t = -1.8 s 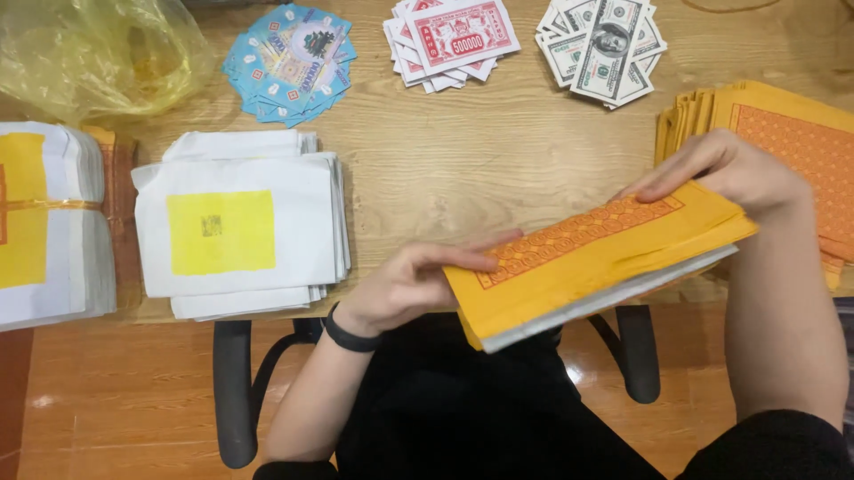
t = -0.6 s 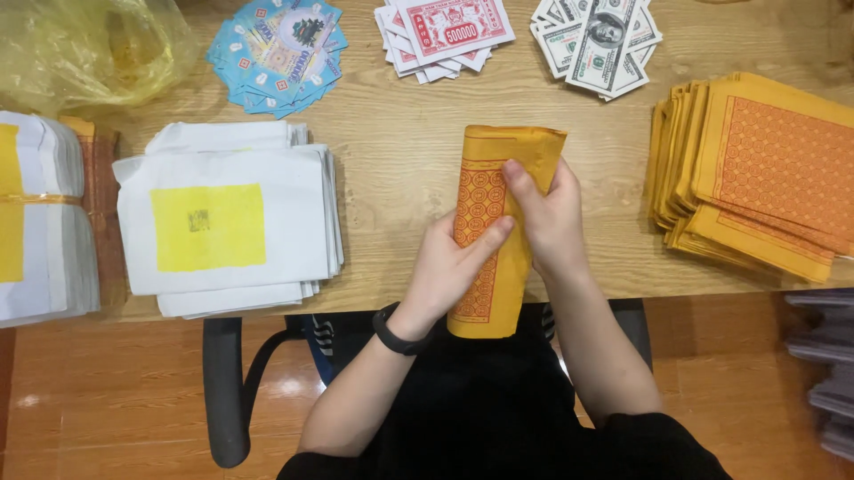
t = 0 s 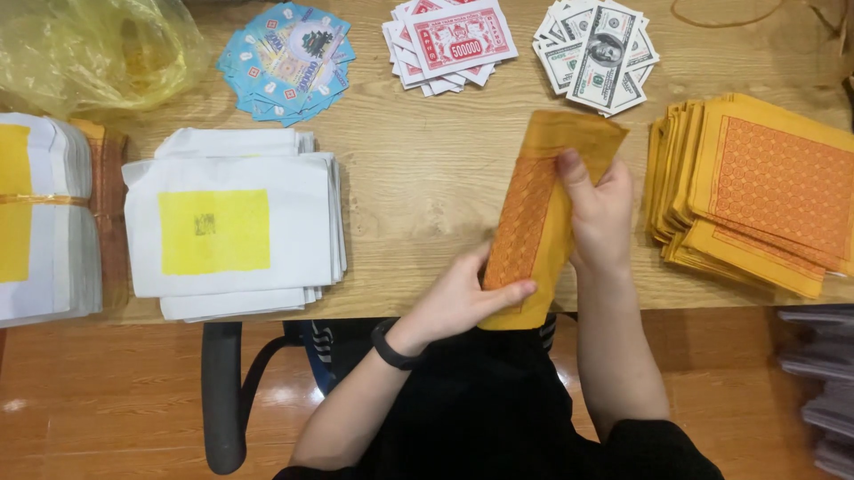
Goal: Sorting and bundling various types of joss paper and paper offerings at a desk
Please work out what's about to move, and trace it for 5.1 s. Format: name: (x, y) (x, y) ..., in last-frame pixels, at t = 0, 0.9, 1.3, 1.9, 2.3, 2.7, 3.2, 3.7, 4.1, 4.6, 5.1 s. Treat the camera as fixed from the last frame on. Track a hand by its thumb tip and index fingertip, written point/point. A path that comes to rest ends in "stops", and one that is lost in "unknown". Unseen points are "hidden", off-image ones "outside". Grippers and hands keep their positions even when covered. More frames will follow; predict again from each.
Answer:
folded orange joss paper bundle: (544, 220) (438, 221) (440, 220) (416, 160) (306, 197) (109, 255) (138, 231) (239, 221) (260, 235) (296, 198) (312, 213)
imitation hundred-dollar note: (604, 53) (598, 43) (611, 29) (430, 154) (307, 200) (119, 270) (133, 237) (223, 241) (278, 267) (316, 217) (319, 225)
blue imitation banknote: (304, 53) (304, 53) (304, 53) (304, 53) (304, 53) (297, 63) (299, 56) (292, 183) (280, 210) (345, 154) (347, 158)
left hand: (536, 290)/(529, 256) (437, 225)/(438, 210) (436, 216)/(436, 197) (427, 180)/(427, 174) (301, 213)/(311, 188) (105, 290)/(105, 251) (126, 254)/(129, 221) (201, 219)/(205, 181) (249, 238)/(228, 183) (304, 220)/(248, 168) (308, 223)/(312, 199)
right hand: (569, 148)/(573, 135) (568, 65)/(601, 34) (609, 48)/(604, 52) (446, 207)/(421, 157) (333, 269)/(307, 202) (304, 42)/(283, 45) (304, 64)/(297, 49) (272, 169)/(269, 170) (270, 234)/(270, 167) (327, 193)/(328, 148) (467, 69)/(435, 31)

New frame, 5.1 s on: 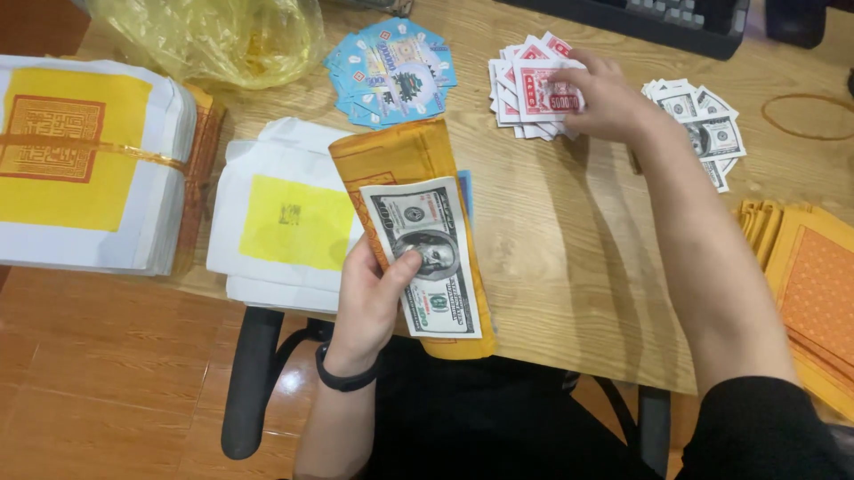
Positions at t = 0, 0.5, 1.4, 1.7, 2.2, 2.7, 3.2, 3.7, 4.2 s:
folded orange joss paper bundle: (416, 240) (441, 247) (483, 248) (490, 238) (496, 242) (146, 233) (202, 207) (414, 252) (559, 333)
imitation hundred-dollar note: (426, 256) (445, 259) (492, 253) (501, 259) (501, 265) (175, 256) (230, 228) (441, 295) (559, 357)
blue imitation banknote: (466, 197) (492, 206) hidden hidden hidden hidden hidden hidden hidden
red 500000 joss note: (558, 91) (576, 36) (519, 241) (538, 240) (507, 270) (225, 247) (279, 234) (451, 291) (562, 361)
left hand: (415, 251)/(416, 225) (433, 248)/(434, 219) (462, 240)/(463, 199) (490, 251)/(478, 209) (490, 266)/(464, 203) (154, 263)/(140, 222) (204, 229)/(216, 200) (416, 280)/(418, 261) (550, 338)/(550, 315)
right hand: (572, 127)/(548, 84) (584, 50)/(577, 66) (527, 269)/(502, 227) (565, 292)/(559, 238) (514, 254)/(537, 229) (246, 38)/(226, 47) (256, 31)/(270, 47) (482, 233)/(456, 234) (643, 324)/(651, 282)

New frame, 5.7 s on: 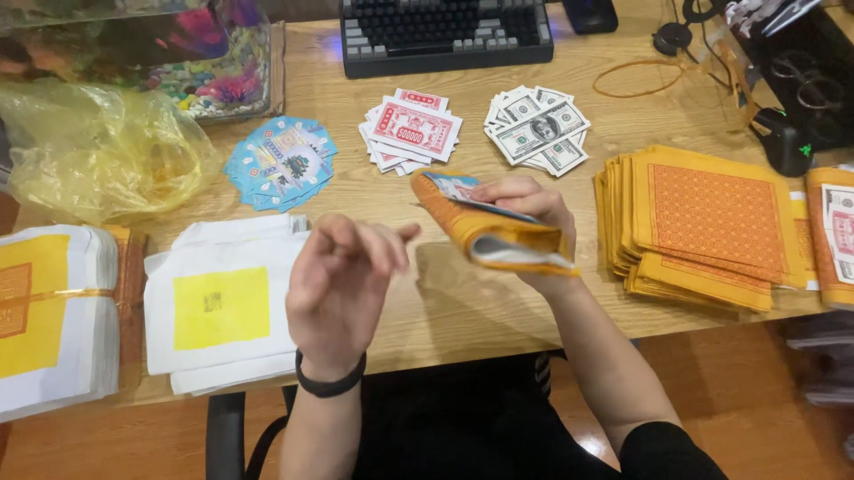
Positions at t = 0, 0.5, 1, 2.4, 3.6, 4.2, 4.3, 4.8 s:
folded orange joss paper bundle: (496, 227) (486, 177) (520, 181) outside (852, 226) (852, 226) (852, 226) hidden
imitation hundred-dollar note: hidden (484, 183) (514, 196) hidden hidden hidden hidden hidden
blue imitation banknote: (478, 200) hidden hidden outside outside outside outside hidden
red 500000 joss note: hidden (492, 195) (524, 205) hidden (853, 223) (853, 223) (853, 223) hidden
thin yellow rubber band: hidden (479, 194) (507, 205) hidden hidden hidden hidden hidden
orange patterned joss paper sheets: (714, 216) (714, 216) (714, 216) (714, 216) (718, 217) (671, 195) (588, 236) (479, 244)
left hand: (319, 273)/(350, 243) (440, 223)/(426, 183) (467, 240)/(452, 194) (362, 287)/(371, 272) (437, 298)/(450, 298) (535, 323)/(533, 280) (542, 306)/(511, 250) (434, 254)/(427, 223)
right hand: (479, 241)/(498, 210) (510, 175)/(503, 171) (505, 240)/(512, 210) (849, 203)/outside (728, 265)/(720, 236) (674, 249)/(661, 238) (565, 289)/(560, 272) (506, 257)/(515, 221)

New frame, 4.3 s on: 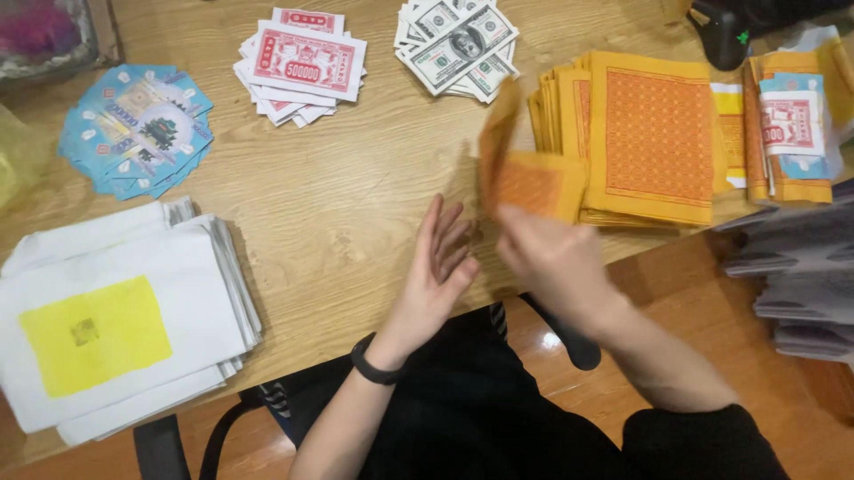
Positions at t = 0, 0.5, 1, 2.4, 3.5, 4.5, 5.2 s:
orange patterned joss paper sheets: (523, 167) (402, 197) (390, 227) stops
white joss paper with yellow square: (109, 331) (109, 331) (109, 331) (95, 320) (372, 228) (394, 230) (393, 230)
left hand: (480, 263)/(438, 200) (345, 225)/(327, 189) (161, 273)/(160, 245) (91, 377)/(100, 366) (281, 275)/(292, 245) (336, 270)/(329, 246) (429, 309)/(421, 285)
right hand: (503, 235)/(496, 217) (435, 210)/(438, 166) (434, 186)/(441, 160) (190, 330)/(176, 330) (424, 220)/(438, 232) (443, 197)/(443, 190) (353, 167)/(354, 157)

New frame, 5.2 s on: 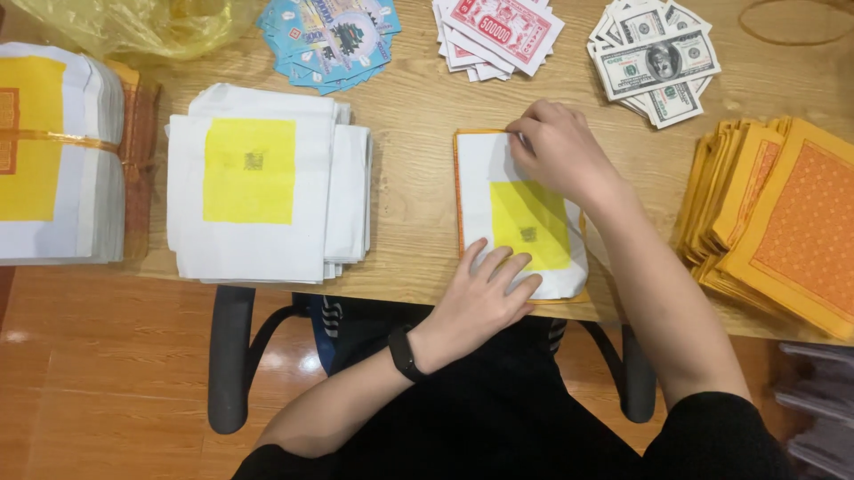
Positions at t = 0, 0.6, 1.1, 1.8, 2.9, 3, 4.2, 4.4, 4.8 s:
orange patterned joss paper sheets: (518, 216) (537, 220) (567, 180) (615, 314) (489, 255) (471, 241) (458, 168) (479, 151) (433, 163)
white joss paper with yellow square: (523, 217) (539, 227) (576, 207) (583, 362) hidden hidden hidden hidden hidden
imitation hundred-dollar note: (659, 63) (659, 63) (659, 63) (659, 63) (659, 63) (659, 63) (633, 79) (525, 170) (466, 166)
left hand: (530, 304)/(536, 279) (529, 299)/(528, 293) (493, 245)/(453, 177) (491, 323)/(520, 325) (489, 223)/(492, 219) (463, 211)/(470, 213) (444, 132)/(438, 136) (473, 135)/(477, 126) (437, 153)/(444, 153)
right hand: (513, 142)/(514, 134) (522, 172)/(530, 130) (629, 156)/(619, 156) (678, 257)/(657, 253) (490, 209)/(519, 145) (478, 229)/(517, 157) (618, 101)/(635, 63) (505, 171)/(523, 138) (450, 172)/(465, 141)

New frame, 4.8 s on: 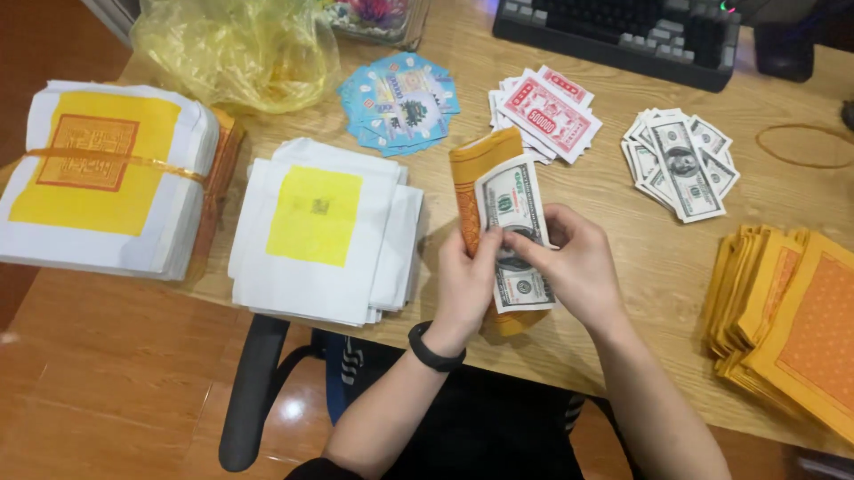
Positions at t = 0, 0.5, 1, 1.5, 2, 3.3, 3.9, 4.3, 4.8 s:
orange patterned joss paper sheets: (500, 232) (238, 233) (268, 237) (406, 243) (489, 231) (563, 265) (459, 237) (435, 230) (447, 235)
white joss paper with yellow square: hidden hidden hidden hidden hidden (580, 194) (474, 169) (408, 153) (426, 156)
imitation hundred-dollar note: (515, 236) (257, 246) (278, 247) (414, 251) (500, 245) (575, 279) (468, 244) (446, 237) (456, 242)
blue imitation banknote: (406, 101) (391, 93) (397, 102) (513, 215) (539, 232) hidden (513, 284) (497, 279) (505, 286)
left hand: (497, 222)/(501, 223) (233, 258)/(221, 240) (260, 253)/(255, 224) (397, 250)/(392, 229) (483, 225)/(474, 190) (555, 270)/(551, 236) (458, 248)/(443, 222) (436, 242)/(425, 215) (447, 246)/(440, 220)
right hand: (502, 239)/(517, 214) (375, 92)/(402, 72) (422, 79)/(419, 74) (528, 209)/(526, 210) (544, 241)/(517, 230) (582, 255)/(575, 239) (571, 171)/(556, 165) (515, 134)/(529, 86) (522, 127)/(525, 83)

